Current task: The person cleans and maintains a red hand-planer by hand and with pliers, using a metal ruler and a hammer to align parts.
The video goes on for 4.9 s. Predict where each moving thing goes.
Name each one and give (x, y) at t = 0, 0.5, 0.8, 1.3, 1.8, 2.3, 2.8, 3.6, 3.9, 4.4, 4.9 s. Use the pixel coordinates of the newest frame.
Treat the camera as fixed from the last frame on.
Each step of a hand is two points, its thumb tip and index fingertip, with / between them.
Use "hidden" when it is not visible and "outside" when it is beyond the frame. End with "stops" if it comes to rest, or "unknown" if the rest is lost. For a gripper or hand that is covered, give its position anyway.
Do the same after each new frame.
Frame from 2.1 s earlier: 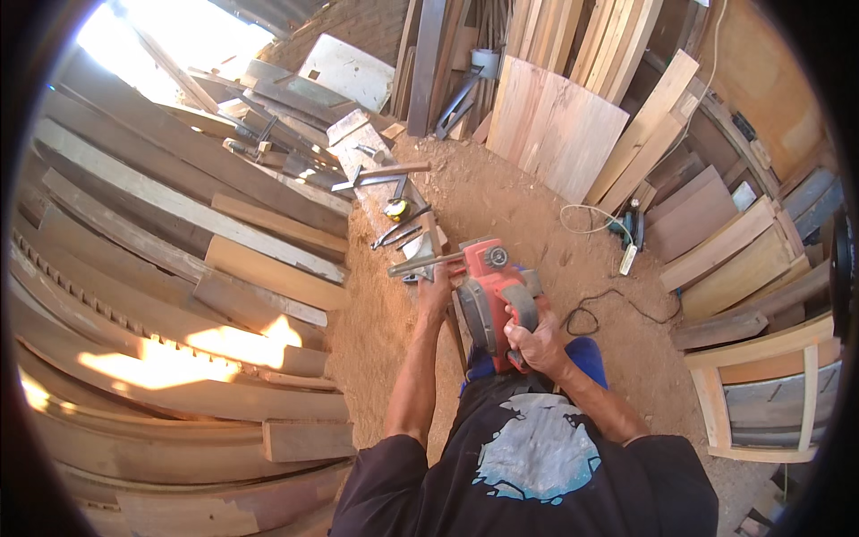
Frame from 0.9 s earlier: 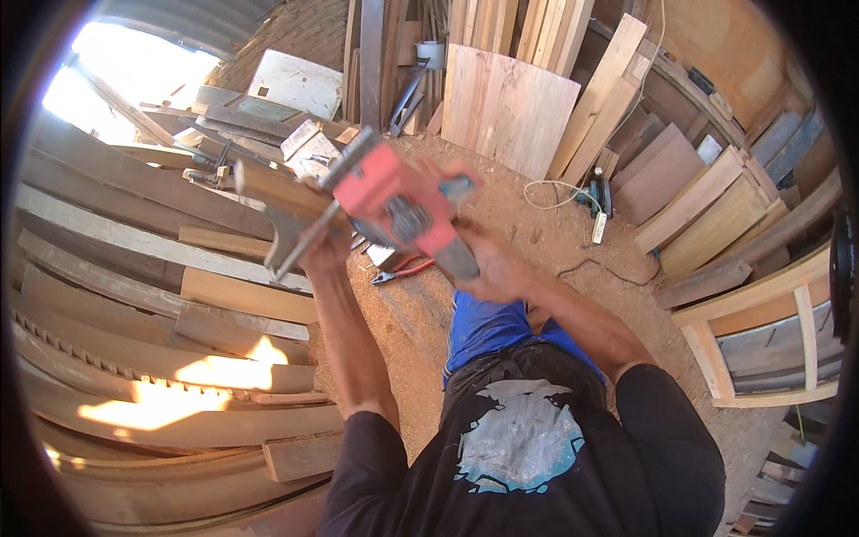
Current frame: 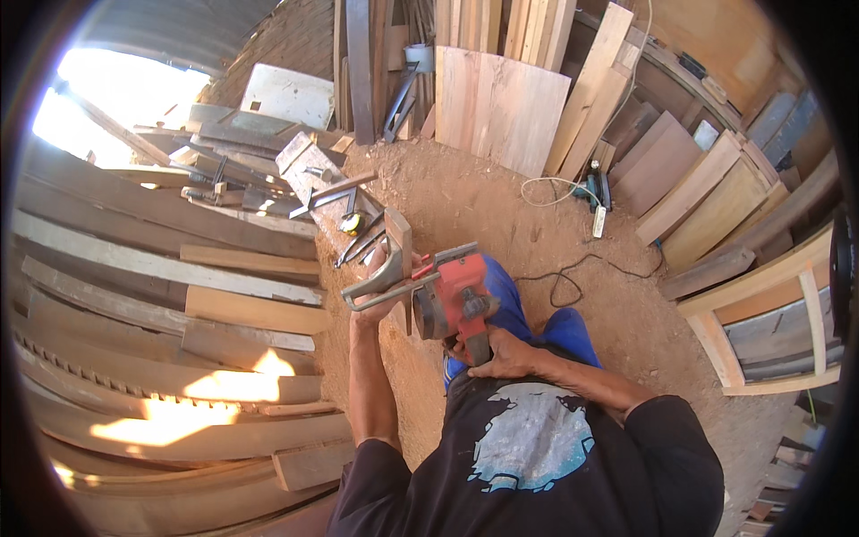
left hand: (419, 283)/(408, 250) (300, 257)/(355, 216) (374, 227)/(426, 227) (401, 256)/(439, 252) (403, 258)/(444, 246) (412, 263)/(449, 251) (408, 250)/(446, 236) (405, 289)/(398, 261) stops
right hand: (470, 373)/(463, 347) (466, 368)/(454, 346) (468, 368)/(457, 348) (493, 282)/(502, 276) (480, 263)/(485, 262) (487, 267)/(491, 265) (470, 290)/(470, 251) (469, 300)/(465, 258) (468, 298)/(464, 260) (473, 270)/(488, 267) (479, 268)/(487, 267)

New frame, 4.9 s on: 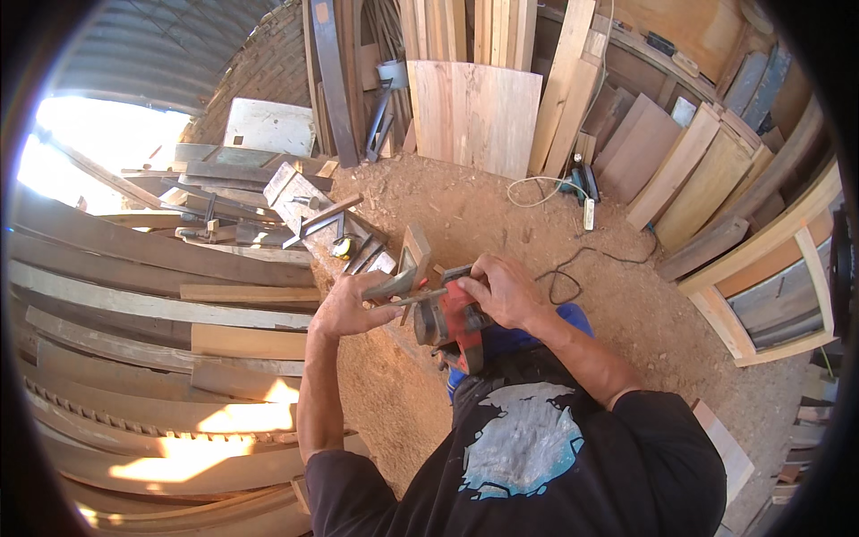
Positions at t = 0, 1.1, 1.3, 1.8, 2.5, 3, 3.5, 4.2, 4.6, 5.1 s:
left hand: (398, 315)/(391, 283) (394, 312)/(390, 285) (395, 312)/(390, 283) (403, 314)/(396, 283) (416, 312)/(411, 284) (417, 313)/(413, 290) (423, 301)/(417, 290) (411, 298)/(402, 291) (419, 297)/(409, 291) (422, 295)/(406, 293)
right hand: (470, 280)/(477, 278) (469, 285)/(470, 269) (464, 307)/(454, 269) (469, 312)/(459, 272) (470, 312)/(461, 279) (474, 309)/(465, 279) (477, 318)/(463, 282) (471, 320)/(465, 280) (475, 323)/(470, 280) (472, 301)/(481, 270)

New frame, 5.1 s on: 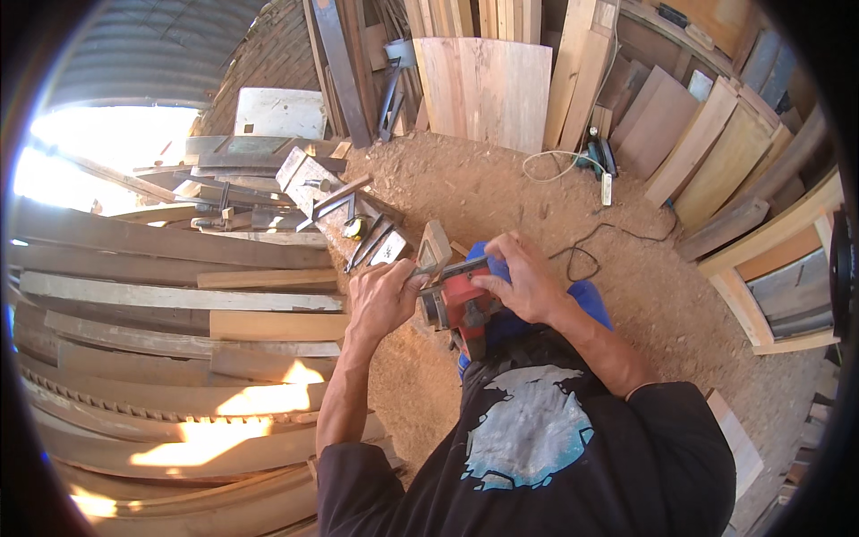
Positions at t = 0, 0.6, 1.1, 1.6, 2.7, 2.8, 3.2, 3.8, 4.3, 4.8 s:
red electric hand planer with guide fence: (459, 302) (455, 308) (457, 307) (456, 303) (455, 305) (456, 305) (456, 304) (466, 334) (463, 328) (466, 314)
left hand: (425, 277)/(410, 275) (426, 275)/(410, 276) (428, 272)/(412, 274) (420, 269)/(409, 271) (439, 271)/(425, 266) unknown
right hand: (476, 282)/(485, 250) (466, 273)/(474, 271) (470, 271)/(482, 272) (467, 276)/(471, 266) (464, 279)/(465, 271) (465, 276)/(469, 270) (463, 273)/(470, 266) (495, 353)/(481, 313) (490, 327)/(487, 308) (476, 299)/(478, 284)

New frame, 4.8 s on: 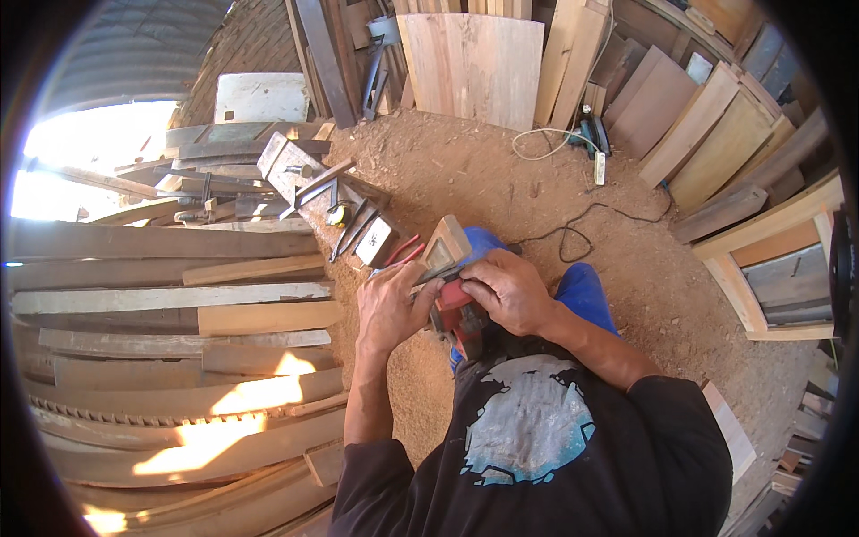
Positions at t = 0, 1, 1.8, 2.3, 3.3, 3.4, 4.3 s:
red electric hand planer with guide fence: (458, 309) (457, 337) (461, 311) (458, 307) (478, 299) (483, 300) (479, 291)
left hand: (439, 285)/(422, 277) (402, 320)/(429, 312) (413, 306)/(430, 290) (430, 369)/(413, 316) (459, 312)/(448, 276) (468, 302)/(456, 267) (471, 289)/(459, 266)
right hand: (468, 292)/(469, 277) (483, 359)/(460, 336) (483, 364)/(478, 335) (480, 344)/(474, 320) (507, 299)/(517, 292) (513, 294)/(524, 289) (491, 285)/(491, 270)

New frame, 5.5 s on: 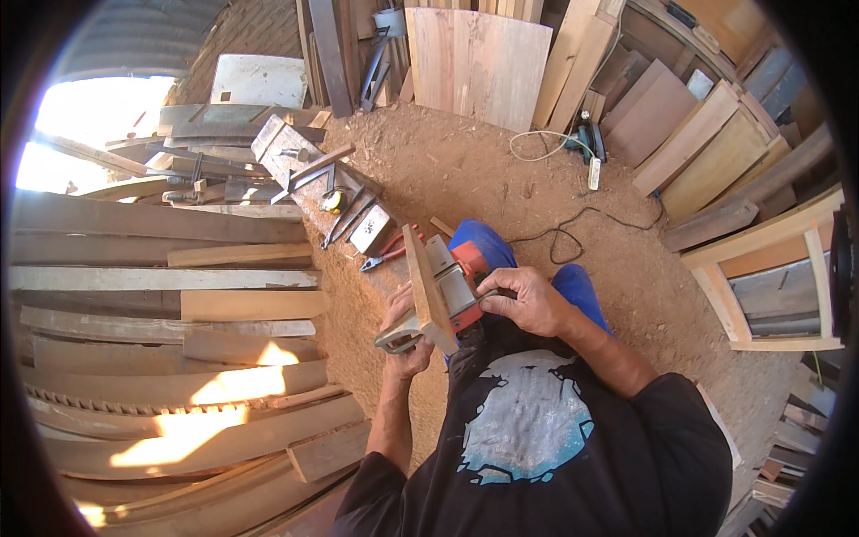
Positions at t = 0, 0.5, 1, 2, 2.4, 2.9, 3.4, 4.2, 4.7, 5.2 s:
red electric hand planer with guide fence: (452, 286) (453, 289) (456, 290) (485, 294) (484, 289) (484, 288) (483, 286) (484, 277) (461, 249) (403, 154)
left hand: (432, 332)/(418, 300) (436, 334)/(425, 298) (438, 333)/(424, 295) (474, 300)/(457, 265) (478, 292)/(460, 260) (475, 289)/(458, 257) (474, 287)/(457, 255) (465, 279)/(451, 251) (429, 237)/(429, 224) (337, 115)/(366, 108)
right hand: (482, 305)/(480, 297) (485, 303)/(489, 299) (485, 304)/(489, 299) (498, 296)/(500, 280) (500, 286)/(498, 274) (499, 287)/(502, 278) (501, 286)/(498, 276) (489, 327)/(490, 295) (459, 313)/(461, 291) (422, 199)/(404, 197)

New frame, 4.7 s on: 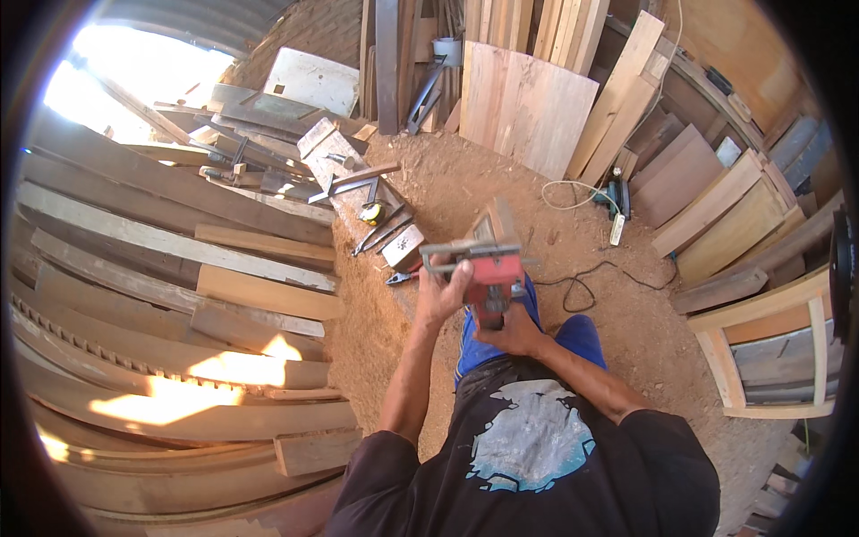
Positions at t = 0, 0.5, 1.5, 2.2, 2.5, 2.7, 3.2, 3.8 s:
red electric hand planer with guide fence: (491, 278) (458, 180) (548, 223) (471, 265) (466, 259) stops
left hand: (467, 261)/(467, 249) (403, 131)/(429, 131) (516, 257)/(513, 245) (411, 242)/(407, 235) (408, 300)/(410, 303) (419, 298)/(428, 285) (429, 281)/(434, 258) (421, 304)/(418, 293)
right hand: (478, 337)/(482, 317) (472, 223)/(452, 219) (562, 167)/(556, 181) (484, 202)/(482, 213) (489, 189)/(486, 199) (484, 189)/(482, 201) (480, 188)/(478, 198) (489, 188)/(486, 199)

